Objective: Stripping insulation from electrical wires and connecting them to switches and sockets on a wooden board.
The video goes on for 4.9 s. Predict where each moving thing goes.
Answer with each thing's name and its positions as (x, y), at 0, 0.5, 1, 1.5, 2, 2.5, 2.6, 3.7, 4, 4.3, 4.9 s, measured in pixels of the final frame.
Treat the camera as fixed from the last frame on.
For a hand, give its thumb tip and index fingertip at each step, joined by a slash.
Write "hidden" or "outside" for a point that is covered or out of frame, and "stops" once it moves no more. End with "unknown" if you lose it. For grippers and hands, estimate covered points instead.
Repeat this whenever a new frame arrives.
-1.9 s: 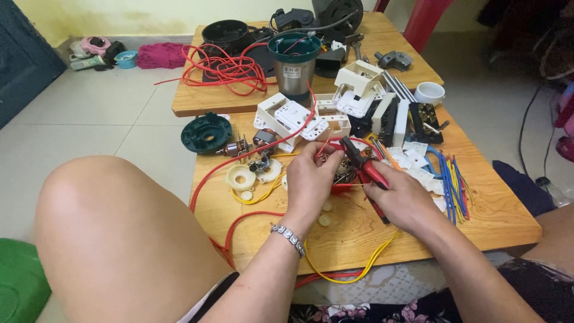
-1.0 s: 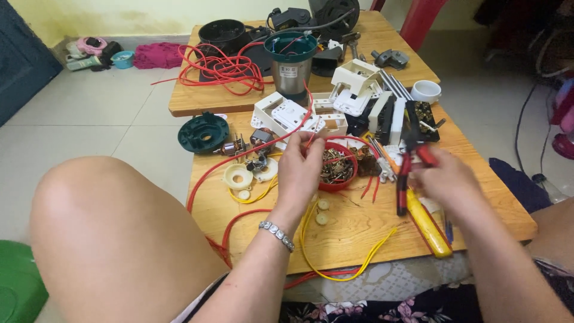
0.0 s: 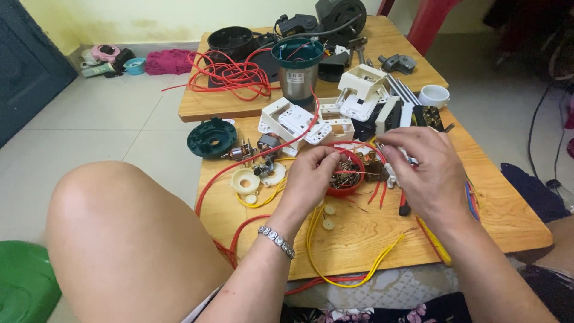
red two-core wire: (335, 156) (349, 162) (352, 169) (349, 180) (338, 164) (338, 163) stops
left hand: (336, 156)/(343, 160) (344, 165)/(354, 169) (350, 175)/(352, 170) (348, 185)/(349, 183) (336, 168)/(334, 167) (337, 168)/(337, 165) stops
right hand: (385, 150)/(380, 140) (373, 164)/(369, 159) (376, 170)/(375, 179) (376, 176)/(375, 188) (362, 165)/(367, 169) (358, 176)/(361, 155) (363, 169)/(362, 166) (363, 167)/(372, 156) (366, 168)/(363, 173) (378, 152)/(363, 167) (362, 169)/(360, 171)

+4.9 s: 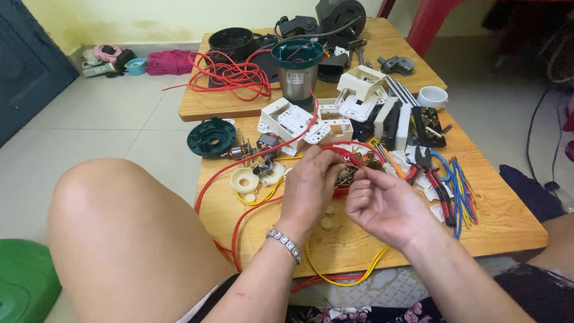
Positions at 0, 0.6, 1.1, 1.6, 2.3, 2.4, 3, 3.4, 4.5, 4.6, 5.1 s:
right hand: (365, 169)/(363, 171) (366, 166)/(359, 176) (354, 177)/(356, 162) (366, 170)/(359, 175) (364, 178)/(362, 179) (362, 173)/(360, 175) (366, 171)/(362, 188) (363, 167)/(358, 185) (368, 165)/(366, 167) (372, 163)/(369, 168) (389, 151)/(379, 165)

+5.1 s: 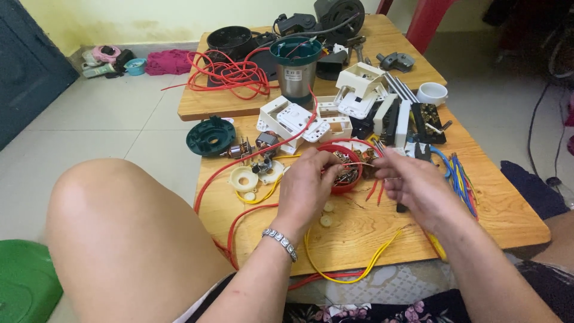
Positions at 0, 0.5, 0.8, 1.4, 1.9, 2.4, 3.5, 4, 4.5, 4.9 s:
red two-core wire: (344, 164) (346, 164) (340, 171) (346, 171) (342, 174) stops
left hand: (339, 170)/(340, 168) (342, 170)/(341, 169) (341, 164)/(342, 162) (348, 163)/(343, 158) (349, 180)/(351, 174) (341, 176)/(343, 171) (342, 174)/(343, 170) (342, 177)/(345, 176) stops
right hand: (386, 149)/(376, 163) (376, 158)/(372, 168) (389, 157)/(383, 160) (371, 178)/(371, 176) (364, 173)/(363, 184) (364, 164)/(360, 182) (351, 173)/(350, 184) (353, 178)/(347, 188) (356, 179)/(352, 192) (352, 181)/(350, 195)

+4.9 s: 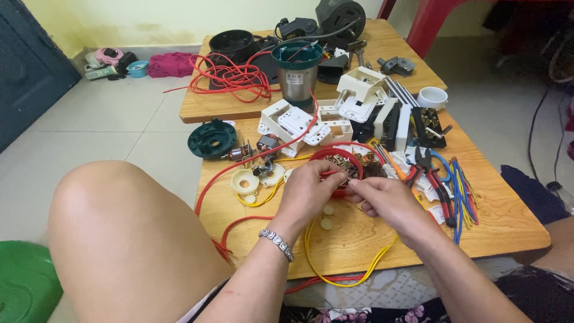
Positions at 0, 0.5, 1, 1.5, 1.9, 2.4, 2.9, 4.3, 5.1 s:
left hand: (342, 179)/(344, 177) (346, 188)/(347, 178) (344, 181)/(345, 177) (345, 190)/(346, 187) (344, 190)/(345, 189) (345, 186)/(346, 183) (343, 185)/(344, 183) (340, 181)/(341, 181) (340, 177)/(341, 176)
right hand: (353, 183)/(350, 197) (358, 184)/(356, 186) (365, 176)/(361, 184) (357, 186)/(356, 193) (358, 180)/(354, 198) (355, 180)/(350, 191) (363, 181)/(358, 190) (378, 164)/(362, 189) (387, 160)/(366, 173)

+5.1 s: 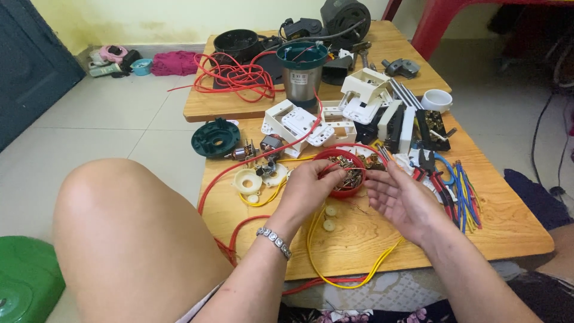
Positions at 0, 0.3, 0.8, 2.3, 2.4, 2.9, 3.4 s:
red two-core wire: (339, 169) (308, 136) (293, 155) (278, 160) (281, 162) (308, 173) (285, 163)
left hand: (343, 176)/(344, 176) (318, 146)/(320, 143) (302, 163)/(302, 156) (229, 123)/(241, 122) (243, 128)/(255, 131) (264, 128)/(272, 125) (207, 113)/(209, 111)
right hand: (390, 160)/(369, 173) (371, 180)/(369, 185) (360, 208)/(363, 210) (345, 184)/(355, 162) (335, 179)/(356, 150) (309, 198)/(311, 187) (317, 197)/(314, 190)

